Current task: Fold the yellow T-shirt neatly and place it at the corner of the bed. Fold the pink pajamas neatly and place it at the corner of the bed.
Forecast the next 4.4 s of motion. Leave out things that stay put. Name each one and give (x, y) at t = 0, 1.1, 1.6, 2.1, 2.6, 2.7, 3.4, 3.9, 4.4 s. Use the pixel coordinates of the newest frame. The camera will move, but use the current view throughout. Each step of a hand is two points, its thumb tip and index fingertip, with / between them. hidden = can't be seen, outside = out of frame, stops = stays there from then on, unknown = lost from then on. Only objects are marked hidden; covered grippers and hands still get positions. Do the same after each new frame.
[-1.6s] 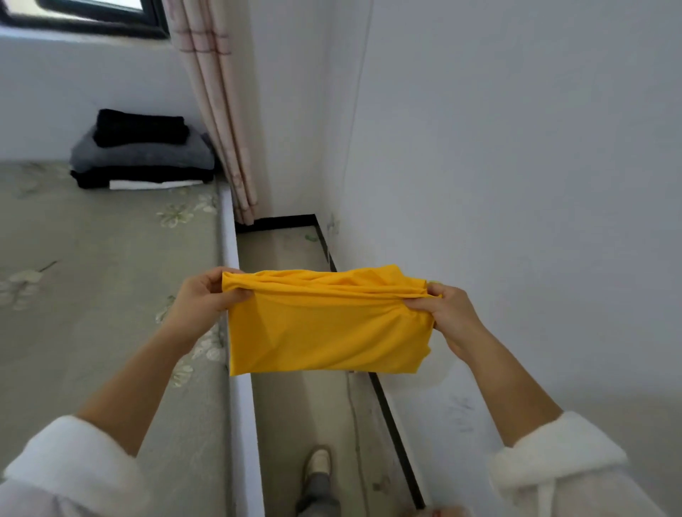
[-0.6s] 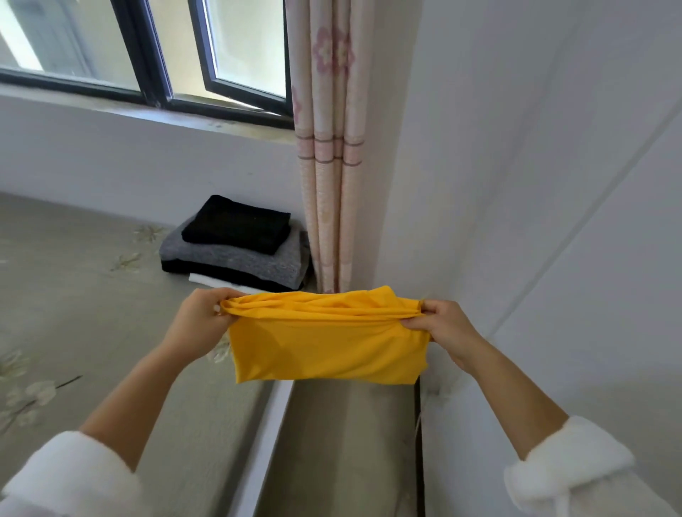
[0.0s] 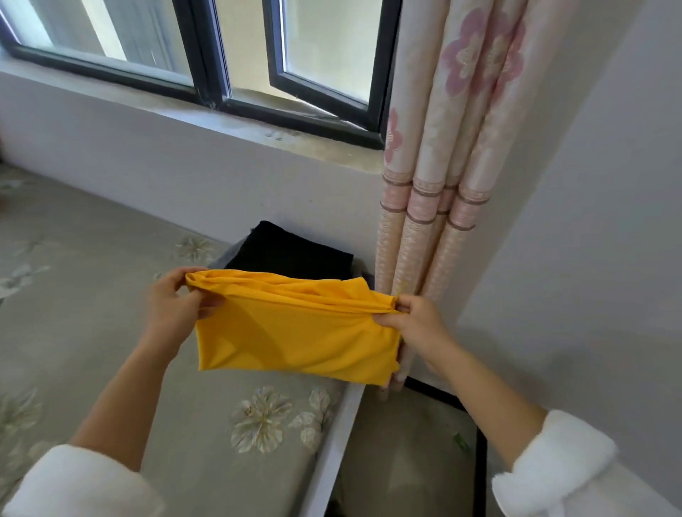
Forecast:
yellow T-shirt: (296, 326) (292, 271) (292, 271) (292, 271) (292, 271) (292, 271) hidden hidden hidden
left hand: (202, 288)/(211, 273) (278, 247)/(278, 239) (257, 258)/(250, 246) (212, 363)/(204, 358) outside outside unknown
right hand: (371, 316)/(372, 307) (315, 259)/(323, 243) (320, 272)/(330, 262) (284, 344)/(284, 322) outside outside unknown

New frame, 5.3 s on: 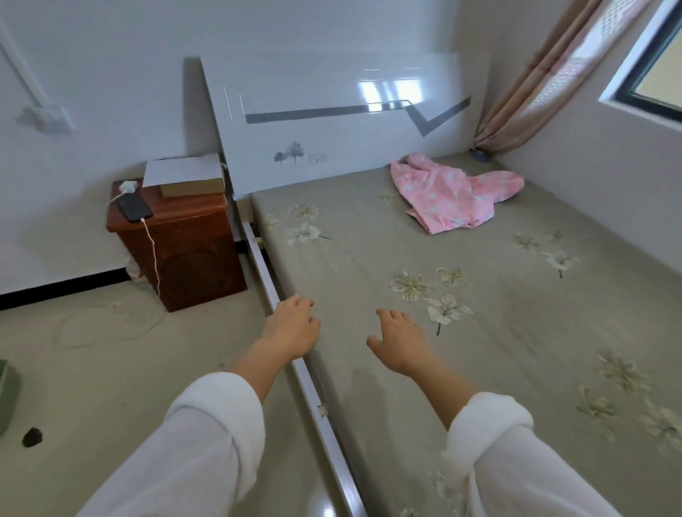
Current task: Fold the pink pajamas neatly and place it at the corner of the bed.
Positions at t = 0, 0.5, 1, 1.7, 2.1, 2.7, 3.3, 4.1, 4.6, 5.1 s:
pink hooded pajama top: (448, 194) (448, 194) (448, 194) (448, 194) (442, 208) (402, 212) (338, 255) (384, 229) (423, 205) (390, 247)
left hand: (313, 312)/(310, 299) (293, 216)/(295, 211) (334, 193)/(337, 194) (372, 216)/(377, 210) (372, 217)/(377, 213) (359, 223)/(374, 215) (359, 217)/(364, 217) (374, 173)/(381, 170) (369, 179)/(377, 174) (349, 233)/(357, 227)
right hand: (369, 332)/(379, 308) (336, 234)/(350, 227) (359, 213)/(373, 212) (395, 231)/(408, 225) (422, 220)/(424, 220) (379, 240)/(378, 240) (397, 259)/(392, 260) (435, 211)/(432, 209) (434, 230)/(437, 226) (388, 255)/(396, 250)

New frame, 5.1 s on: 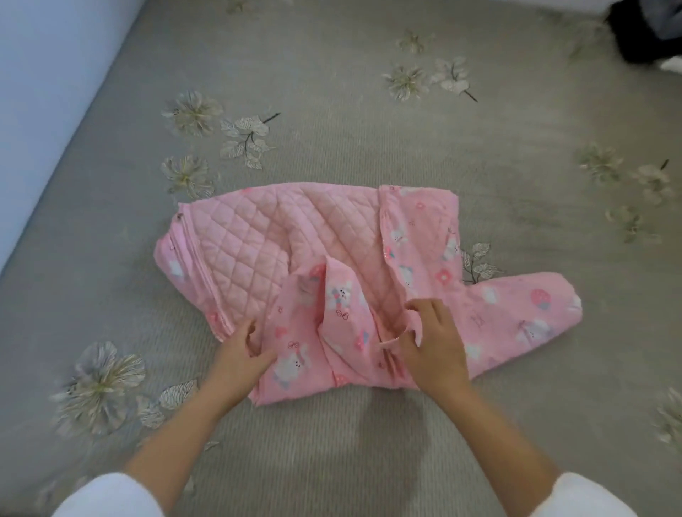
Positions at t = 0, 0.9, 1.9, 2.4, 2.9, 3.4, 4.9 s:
pink hooded pajama top: (341, 282) (335, 304) (354, 287) (359, 287) (365, 287) (346, 288) (356, 302)
left hand: (275, 351)/(258, 314) (258, 364)/(249, 351) (326, 336)/(311, 295) (364, 361)/(366, 324) (367, 369)/(385, 317) (371, 365)/(388, 317) (256, 422)/(303, 394)
right hand: (406, 331)/(406, 308) (365, 364)/(383, 329) (364, 353)/(361, 352) (447, 360)/(446, 357) (478, 288)/(482, 286) (387, 294)/(390, 270) (390, 481)/(367, 436)

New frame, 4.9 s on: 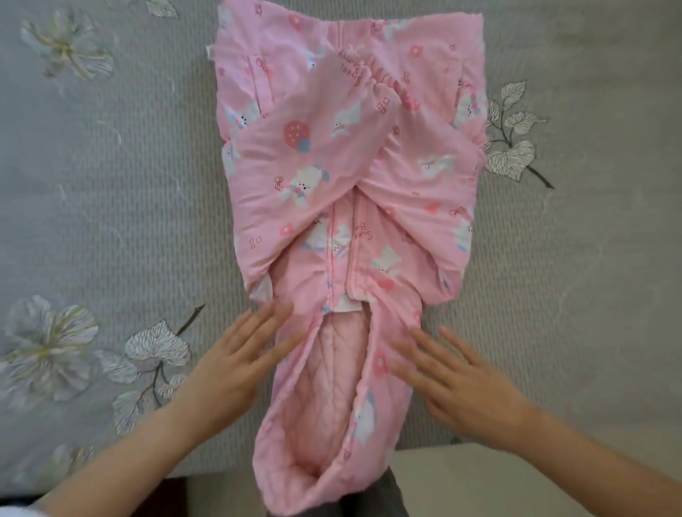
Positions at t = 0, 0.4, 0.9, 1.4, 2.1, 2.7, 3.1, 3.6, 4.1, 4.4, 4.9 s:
pink hooded pajama top: (350, 187) (350, 197) (353, 163) (350, 164) (352, 161) (366, 289) (374, 251) (368, 244) (364, 235) (362, 244) (383, 295)
left hand: (245, 358)/(299, 316) (316, 386)/(337, 361) (326, 192)/(308, 110) (326, 198)/(346, 167) (292, 296)/(317, 235) (253, 351)/(287, 350) (370, 250)/(376, 200) (340, 205)/(335, 167) (326, 183)/(328, 153) (281, 205)/(249, 168) (260, 251)/(245, 245)
right hand: (422, 391)/(388, 352) (396, 365)/(380, 364) (418, 171)/(417, 166) (373, 265)/(384, 208) (395, 273)/(384, 217) (460, 323)/(415, 310) (440, 201)/(432, 178) (408, 192)/(416, 156) (418, 185)/(418, 149) (438, 209)/(492, 178) (489, 265)/(521, 268)

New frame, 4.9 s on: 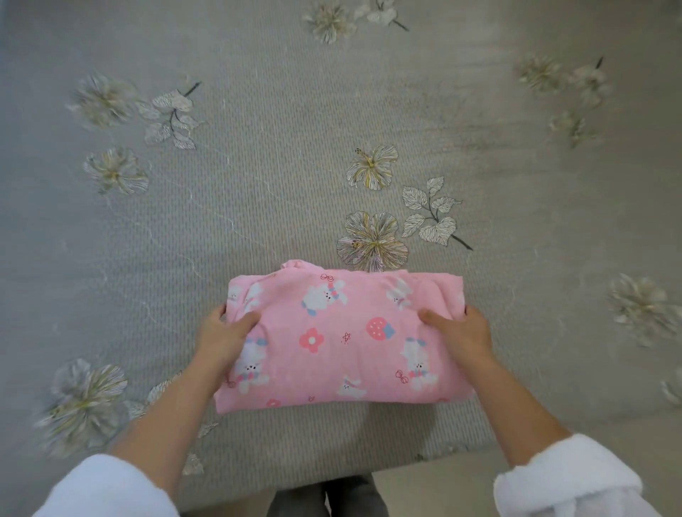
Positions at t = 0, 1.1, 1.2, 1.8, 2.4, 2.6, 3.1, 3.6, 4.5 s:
pink hooded pajama top: (345, 338) outside outside outside outside outside outside outside outside
left hand: (257, 312)/(245, 308) outside outside outside outside outside outside outside outside
right hand: (418, 311)/(445, 311) outside outside outside outside outside outside outside outside

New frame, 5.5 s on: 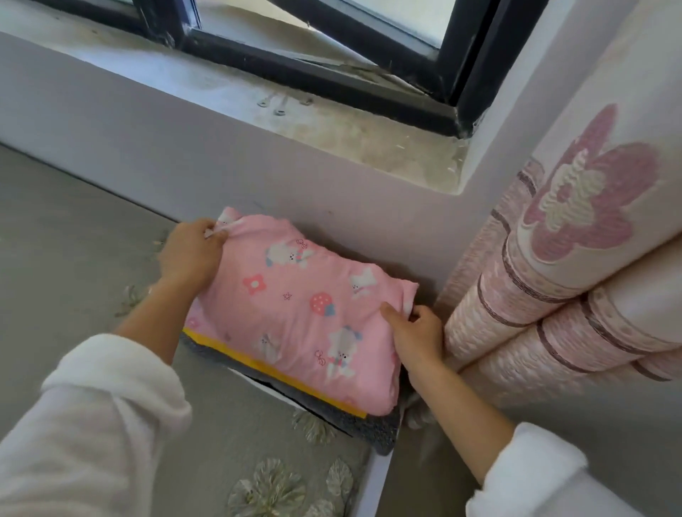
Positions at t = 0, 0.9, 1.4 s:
left hand: (219, 228)/(217, 232) (272, 301)/(264, 278) (275, 294)/(265, 272)
right hand: (381, 305)/(392, 313) (321, 357)/(328, 320) (328, 342)/(331, 305)

